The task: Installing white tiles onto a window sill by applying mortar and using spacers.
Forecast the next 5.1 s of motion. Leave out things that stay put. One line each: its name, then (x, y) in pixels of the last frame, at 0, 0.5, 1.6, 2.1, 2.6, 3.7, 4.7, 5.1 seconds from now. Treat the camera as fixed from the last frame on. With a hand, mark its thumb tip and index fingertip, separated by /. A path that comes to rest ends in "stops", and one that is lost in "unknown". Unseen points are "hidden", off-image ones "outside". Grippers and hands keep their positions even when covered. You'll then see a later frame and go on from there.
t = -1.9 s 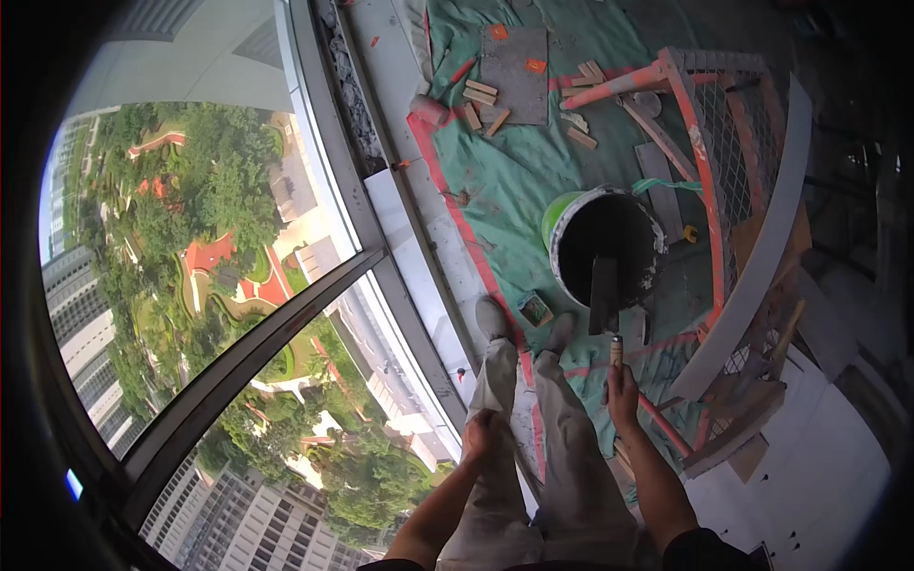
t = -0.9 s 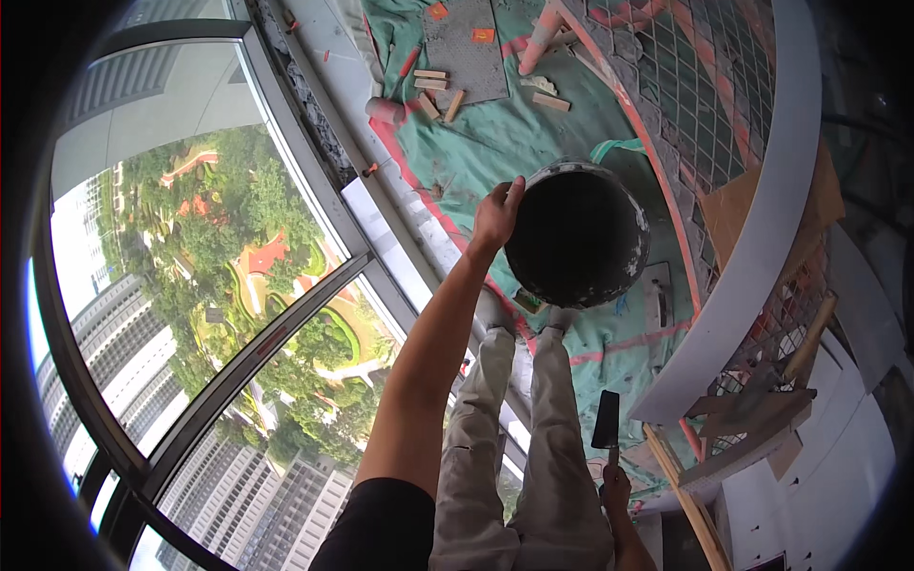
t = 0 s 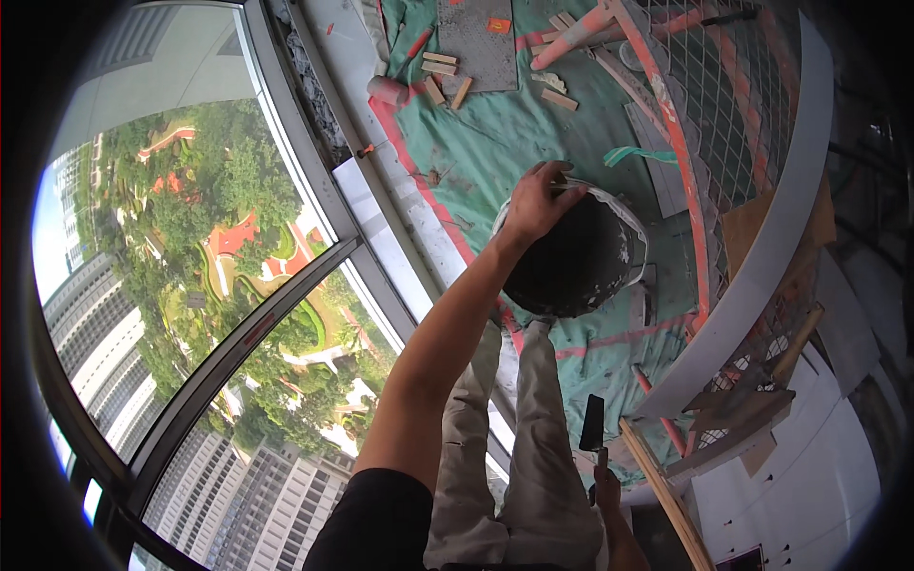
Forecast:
green and white mortar bucket: (571, 248) (563, 245) hidden hidden hidden outside outside outside
metal trowel with wooden handle: (594, 433) (574, 441) (600, 383) (578, 154) hidden hidden (204, 6) (224, 5)
left hand: (582, 185)/(567, 172) (545, 314)/(545, 305) unknown
right hand: (597, 465)/(592, 476) (570, 471)/(579, 466) (582, 384)/(569, 413) (548, 123)/(587, 169) unknown

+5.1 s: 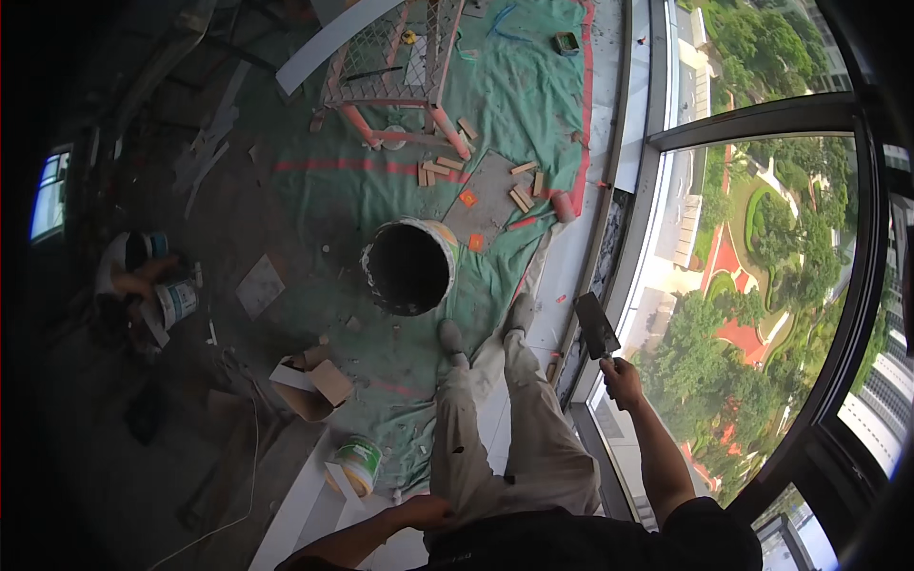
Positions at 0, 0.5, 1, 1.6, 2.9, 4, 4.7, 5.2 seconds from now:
green and white mortar bucket: (410, 266) (410, 266) (408, 263) (425, 269) (402, 260) (407, 259) (423, 266) (459, 277)
metal trowel with wooden handle: (598, 333) (544, 300) (548, 289) (554, 270) (628, 204) (614, 229) (608, 275) (611, 280)
left hand: (452, 522)/(445, 518) (351, 291)/(353, 288) (327, 291)/(337, 284) (351, 285)/(344, 270) (315, 265)/(305, 261) (321, 261)/(316, 260) (336, 266)/(333, 261) (372, 281)/(363, 266)
right hand: (602, 358)/(605, 371) (558, 325)/(555, 341) (552, 307)/(551, 322) (556, 289)/(551, 300) (640, 230)/(640, 233) (608, 258)/(617, 250) (592, 303)/(602, 294) (592, 300)/(598, 300)

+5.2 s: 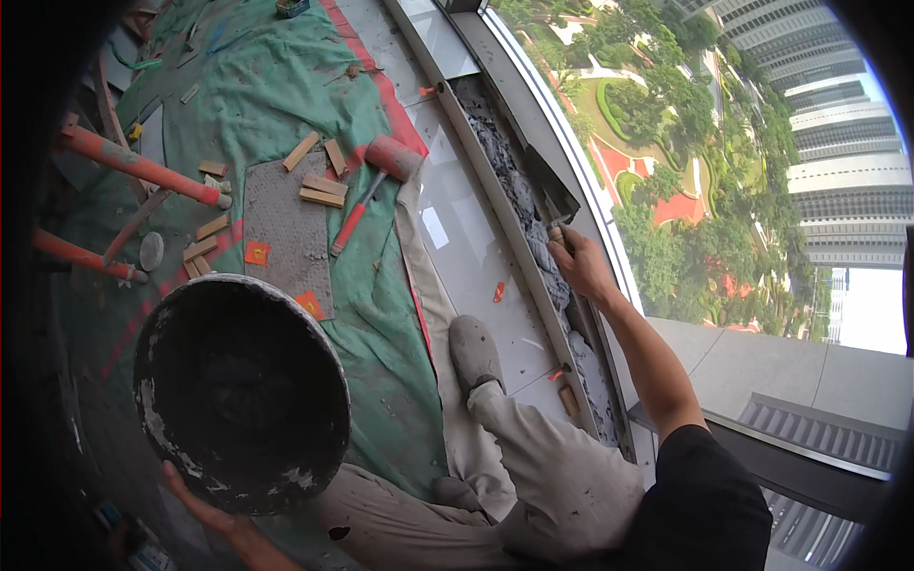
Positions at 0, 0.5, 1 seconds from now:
green and white mortar bucket: (243, 394) (244, 382) (202, 356)
metal trowel with wooden handle: (551, 193) (545, 195) (340, 368)
left hand: (175, 478)/(171, 454) (201, 470)/(156, 440) (111, 395)/(128, 374)
right hand: (549, 246)/(557, 241) (543, 255)/(551, 249) (427, 376)/(405, 353)

